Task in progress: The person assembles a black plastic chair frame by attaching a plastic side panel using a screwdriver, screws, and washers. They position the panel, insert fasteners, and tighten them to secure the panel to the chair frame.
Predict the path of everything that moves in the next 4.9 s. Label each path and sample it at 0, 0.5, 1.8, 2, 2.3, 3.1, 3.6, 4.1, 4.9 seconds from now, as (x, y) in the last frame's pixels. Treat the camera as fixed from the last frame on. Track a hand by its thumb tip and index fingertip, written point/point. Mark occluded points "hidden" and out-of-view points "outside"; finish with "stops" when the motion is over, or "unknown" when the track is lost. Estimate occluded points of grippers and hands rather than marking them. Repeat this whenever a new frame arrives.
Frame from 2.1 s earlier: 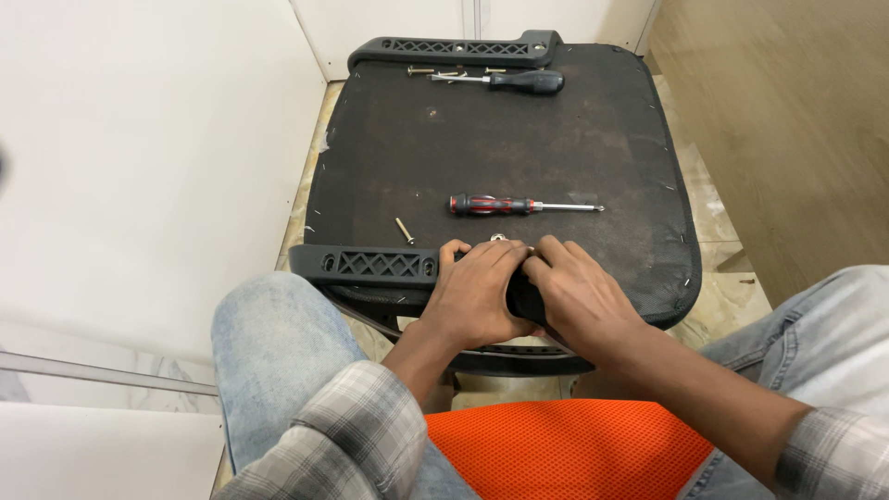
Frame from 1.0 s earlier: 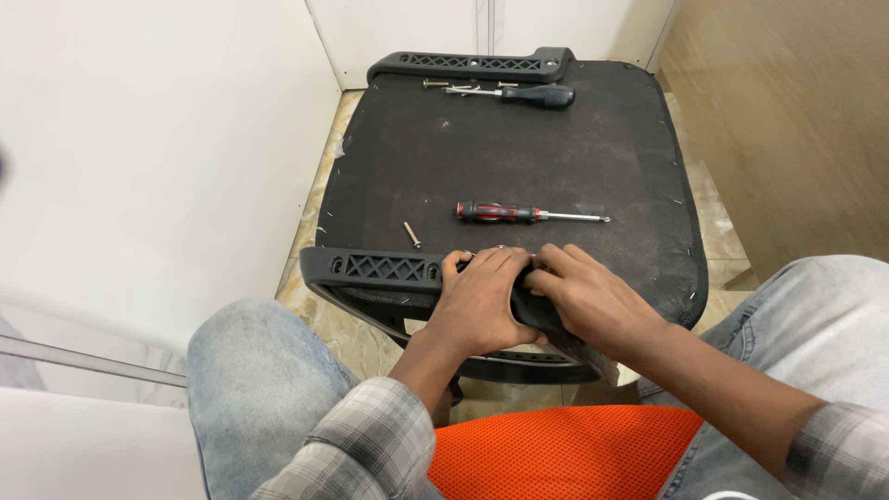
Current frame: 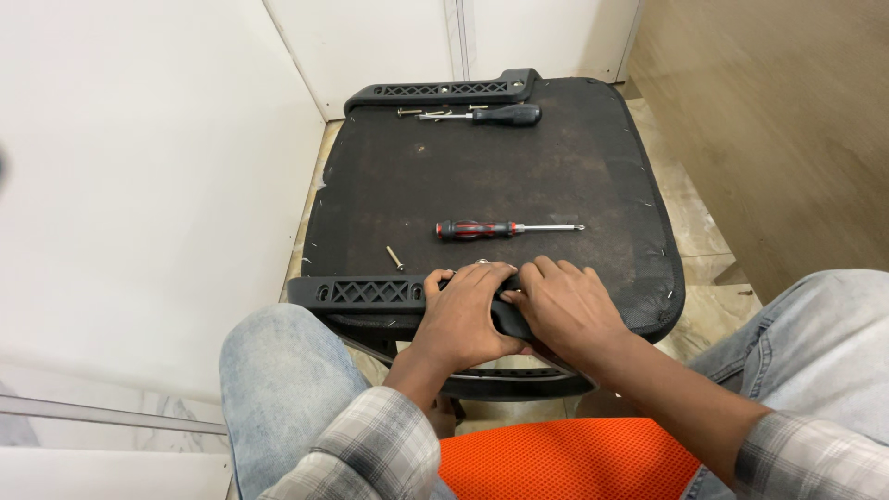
black plastic side panel (armrest): (421, 293) (419, 291) (422, 286) (418, 285) (420, 285) (421, 285) (420, 289) (421, 289) (431, 308)
left hand: (531, 358)/(507, 273) (531, 359)/(506, 272) (528, 357)/(505, 270) (527, 357)/(504, 270) (526, 356)/(503, 261) (527, 355)/(503, 256) (530, 356)/(503, 258) (498, 335)/(466, 267) (349, 289)/(333, 264)
right hand: (516, 297)/(532, 287) (512, 297)/(531, 288) (514, 300)/(515, 289) (512, 294)/(530, 292) (513, 299)/(516, 287) (511, 294)/(530, 291) (507, 294)/(527, 291) (522, 265)/(544, 277) (546, 257)/(557, 257)

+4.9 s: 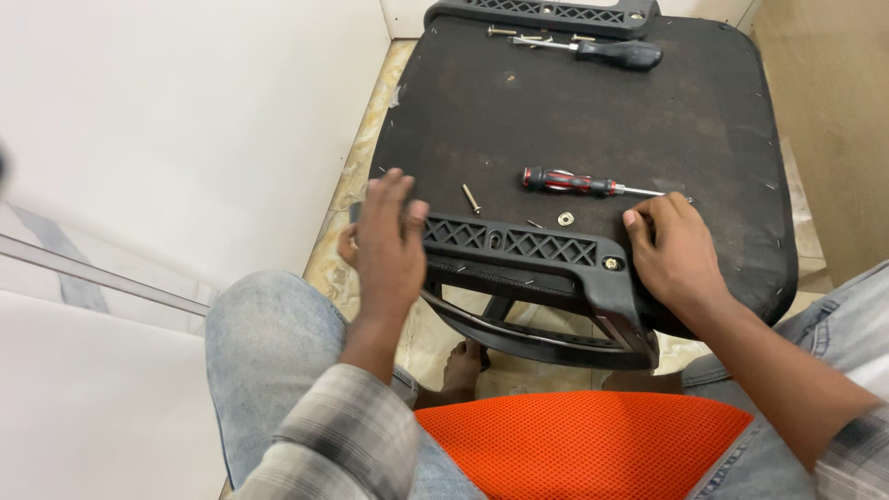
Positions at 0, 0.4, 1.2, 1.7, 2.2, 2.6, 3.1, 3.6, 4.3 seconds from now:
black plastic side panel (armrest): (497, 242) (514, 249) (538, 257) (538, 252) (519, 245) (515, 250) (525, 247) stops
black chair seat: (576, 139) (569, 146) (579, 142) (587, 142) (594, 131) stops
small thin screw: (535, 224) (535, 224) (535, 224) (535, 224) (597, 216) (643, 210) (696, 203) (707, 225) (709, 209)
long silver bolt: (471, 199) (471, 199) (471, 199) (471, 199) (471, 199) (492, 198) (504, 187) stops
left hand: (421, 204)/(407, 177) (364, 217)/(371, 210) (387, 198)/(387, 236) (381, 199)/(370, 205) (541, 274)/(516, 223) (527, 274)/(512, 224) (523, 271)/(512, 220) (532, 271)/(512, 224) (548, 273)/(525, 230)
right hand: (628, 215)/(639, 218) (694, 218)/(718, 203) (739, 220)/(816, 224) (651, 207)/(661, 194) (558, 222)/(564, 219) (556, 223)/(564, 220) (677, 210)/(679, 212) (684, 233)/(677, 227) (697, 217)/(693, 226)

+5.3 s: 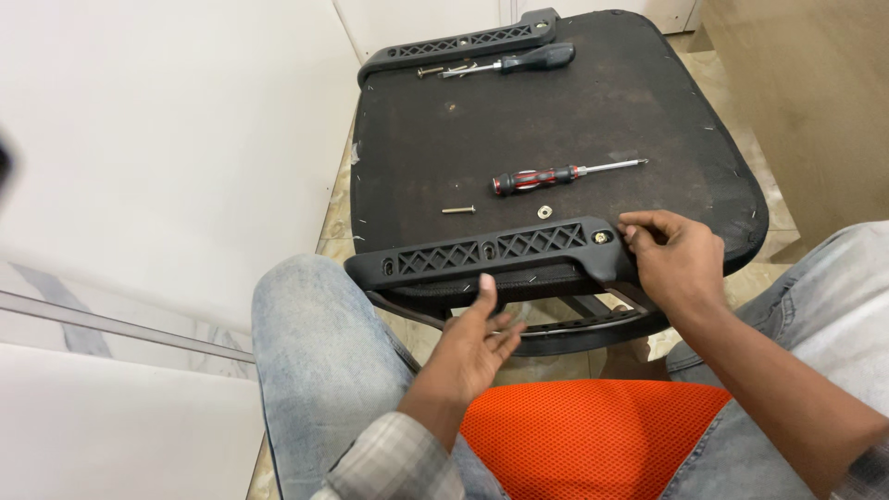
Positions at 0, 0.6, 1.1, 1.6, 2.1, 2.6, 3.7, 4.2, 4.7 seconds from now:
small thin screw: (621, 226) (614, 227) (615, 224) (616, 222) (617, 219) (582, 218) hidden hidden hidden
left hand: (490, 276)/(496, 300) (479, 277)/(472, 294) (476, 276)/(472, 297) (452, 252)/(464, 282) (436, 257)/(454, 282) (442, 256)/(460, 277) (446, 252)/(462, 273) stops
right hand: (630, 231)/(623, 221) (623, 231)/(620, 223) (621, 238)/(612, 233) (613, 242)/(603, 235) (625, 224)/(623, 213) (585, 223)/(580, 206) (560, 233)/(585, 220) (563, 232)/(574, 228) (566, 225)/(575, 222)

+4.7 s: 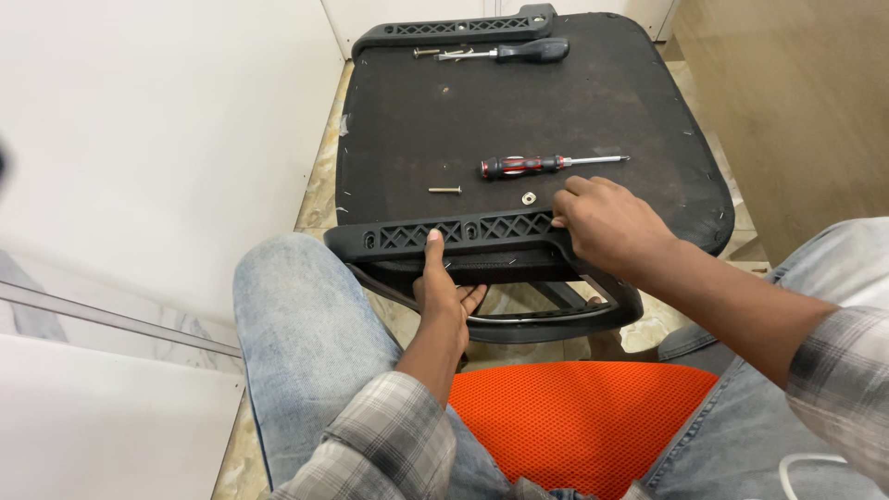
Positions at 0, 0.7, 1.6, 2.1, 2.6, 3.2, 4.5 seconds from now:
red and black screwdriver: (543, 164) (543, 164) (543, 164) (543, 164) (543, 164) (543, 164) (597, 145)
left hand: (433, 236)/(445, 263) (432, 236)/(447, 267) (433, 237)/(448, 268) (432, 232)/(449, 264) (433, 233)/(444, 266) (434, 232)/(447, 267) (546, 239)/(547, 235)
right hand: (556, 220)/(564, 218) (554, 221)/(554, 210) (551, 223)/(566, 221) (562, 221)/(568, 217) (565, 223)/(564, 219) (567, 196)/(571, 187) (597, 142)/(603, 47)

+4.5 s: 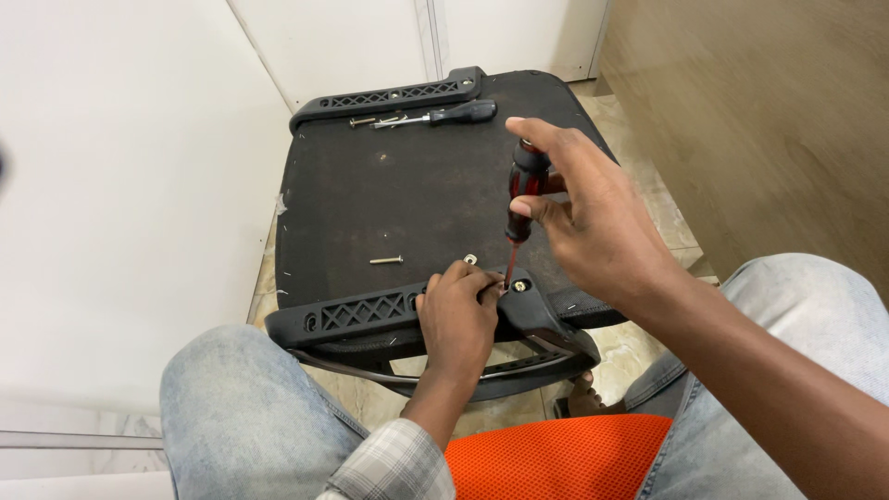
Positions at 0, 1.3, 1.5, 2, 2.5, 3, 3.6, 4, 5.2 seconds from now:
red and black screwdriver: (521, 208) (498, 230) (502, 234) (497, 227) (496, 236) (505, 233) (508, 238) (507, 226) (507, 259)
left hand: (498, 287)/(499, 282) (508, 284)/(497, 282) (508, 283)/(497, 279) (514, 243)/(501, 223) (505, 238)/(507, 219) (512, 244)/(497, 198) (511, 251)/(519, 231) (503, 247)/(514, 216) (548, 245)/(514, 216)
right hand: (521, 205)/(510, 124) (481, 217)/(469, 165) (484, 216)/(473, 170) (491, 226)/(462, 160) (498, 226)/(459, 174) (506, 247)/(476, 199) (524, 232)/(495, 208) (516, 250)/(555, 217) (525, 248)/(490, 214)

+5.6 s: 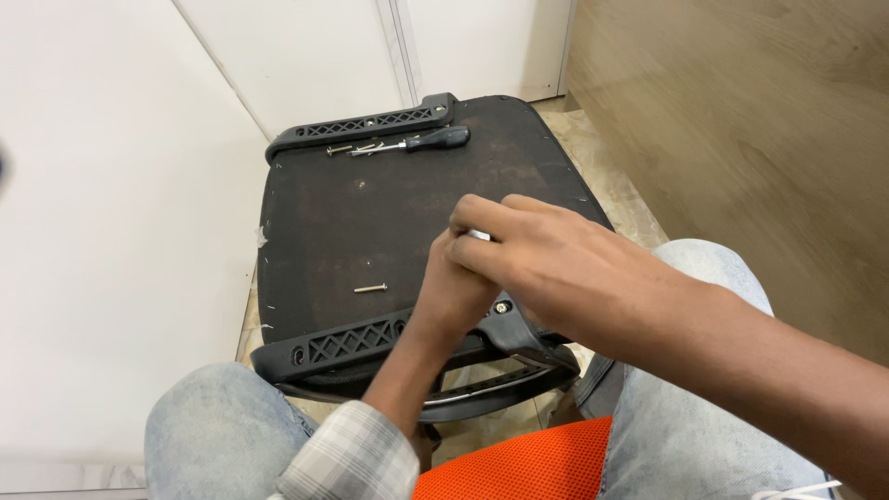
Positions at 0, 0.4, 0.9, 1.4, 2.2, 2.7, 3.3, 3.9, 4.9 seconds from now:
red and black screwdriver: (479, 240) (484, 257) (469, 241) (495, 221) (473, 245) (479, 255) (476, 228) (466, 230) (481, 245)
left hand: (515, 245)/(505, 244) (541, 260)/(482, 227) (518, 241)/(499, 221) (530, 215)/(492, 197) (513, 215)/(496, 217) (532, 251)/(454, 209) (518, 245)/(513, 233) (523, 234)/(467, 204) (518, 230)/(503, 229)
right hand: (520, 271)/(458, 256) (506, 242)/(490, 229) (503, 251)/(477, 233) (504, 255)/(454, 225) (460, 263)/(448, 238) (471, 241)/(483, 227) (500, 239)/(469, 205) (467, 242)/(475, 224) (447, 268)/(488, 242)

